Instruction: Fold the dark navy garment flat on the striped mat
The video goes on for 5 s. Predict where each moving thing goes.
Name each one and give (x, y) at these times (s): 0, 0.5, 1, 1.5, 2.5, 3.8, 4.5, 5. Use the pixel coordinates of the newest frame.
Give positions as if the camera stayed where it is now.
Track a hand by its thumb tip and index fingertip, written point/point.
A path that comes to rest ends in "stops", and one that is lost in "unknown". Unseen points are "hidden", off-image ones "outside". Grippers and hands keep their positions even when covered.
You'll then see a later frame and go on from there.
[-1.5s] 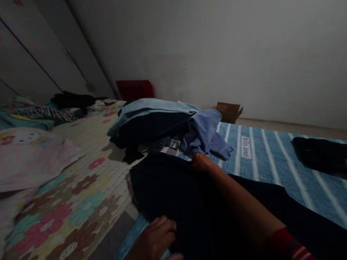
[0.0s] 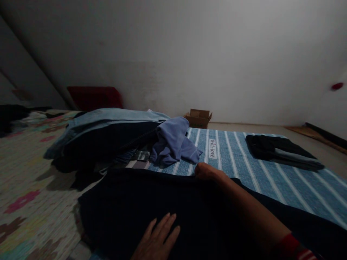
dark navy trousers: (198, 219) (203, 218) (202, 219) (203, 221) (205, 222) (207, 222) (208, 212) (209, 211)
left hand: outside/(182, 230) (192, 211)/(192, 190) unknown
right hand: (196, 181)/(197, 178) (202, 181)/(203, 177) (210, 180)/(211, 178) (214, 178)/(214, 175) (222, 179)/(223, 177) (229, 181)/(234, 181) (234, 178)/(235, 180) (236, 184)/(234, 181)

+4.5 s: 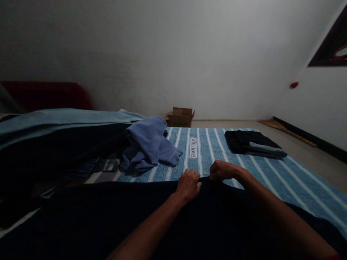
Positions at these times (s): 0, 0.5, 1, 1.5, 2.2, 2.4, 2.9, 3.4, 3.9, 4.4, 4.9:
dark navy trousers: (189, 222) (190, 221) (190, 220) (191, 219) (191, 218) (191, 217) (192, 213) (191, 213) (192, 214) (204, 218) (205, 218)
left hand: (200, 184)/(200, 181) (198, 181)/(199, 182) (197, 179)/(198, 181) (196, 179)/(197, 181) (198, 178)/(199, 180) (201, 182)/(198, 180) (199, 181)/(199, 182) (197, 178)/(199, 180) (196, 178)/(199, 180) (204, 199)/(210, 188) (203, 199)/(212, 189)

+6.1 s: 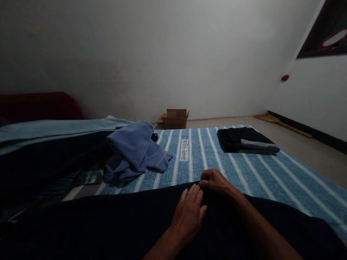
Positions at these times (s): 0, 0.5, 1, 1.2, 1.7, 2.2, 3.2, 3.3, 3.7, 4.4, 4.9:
dark navy trousers: (168, 219) (169, 220) (167, 221) (168, 221) (168, 222) (173, 220) (173, 219) (173, 219) (173, 220) (193, 239) (193, 240)
right hand: (201, 183)/(201, 182) (216, 195)/(212, 187) (219, 189)/(215, 190) (220, 188)/(216, 188) (218, 185)/(219, 190) (214, 186)/(218, 189) (209, 199)/(201, 187) (210, 200)/(202, 187) (208, 213)/(204, 190) (208, 232)/(205, 192) (207, 230)/(204, 192)

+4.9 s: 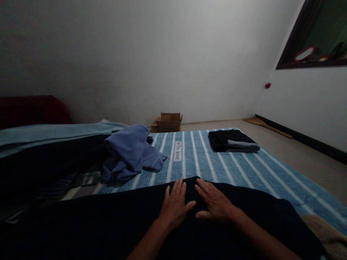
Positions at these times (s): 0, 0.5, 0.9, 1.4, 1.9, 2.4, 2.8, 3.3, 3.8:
dark navy trousers: (185, 228) (193, 229) (174, 212) stops
left hand: (194, 202)/(187, 183) (208, 192)/(202, 178) (214, 199)/(205, 181) (220, 210)/(206, 182) unknown
right hand: (197, 218)/(196, 187) (198, 213)/(191, 186) (207, 213)/(202, 184) (246, 189)/(250, 190) (253, 194)/(256, 194) (257, 195)/(258, 194) (257, 192)/(259, 191) (257, 190)/(258, 189) (258, 193)/(262, 192)

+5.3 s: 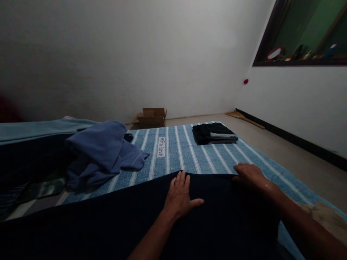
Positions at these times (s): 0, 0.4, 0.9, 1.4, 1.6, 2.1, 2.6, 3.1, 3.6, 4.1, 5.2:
dark navy trousers: (155, 214) (153, 218) (153, 220) (147, 222) (144, 220) (159, 224) (159, 219) stops
right hand: (234, 178)/(235, 176) (206, 202)/(207, 180) (193, 206)/(197, 183) (183, 213)/(190, 188) (181, 215)/(189, 189) (171, 209)/(180, 183) (168, 208)/(176, 183) (168, 207)/(176, 184) unknown

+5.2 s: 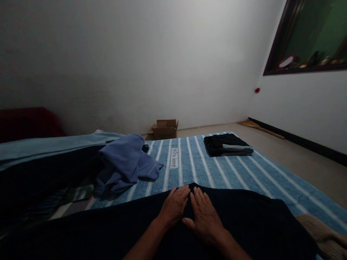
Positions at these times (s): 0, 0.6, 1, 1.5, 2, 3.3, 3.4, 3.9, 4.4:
dark navy trousers: (175, 231) (178, 236) (183, 236) (184, 242) stops
left hand: (186, 200)/(191, 191) (193, 197)/(198, 189) (204, 203)/(203, 188) (208, 205)/(203, 188) (209, 207)/(203, 189) stops

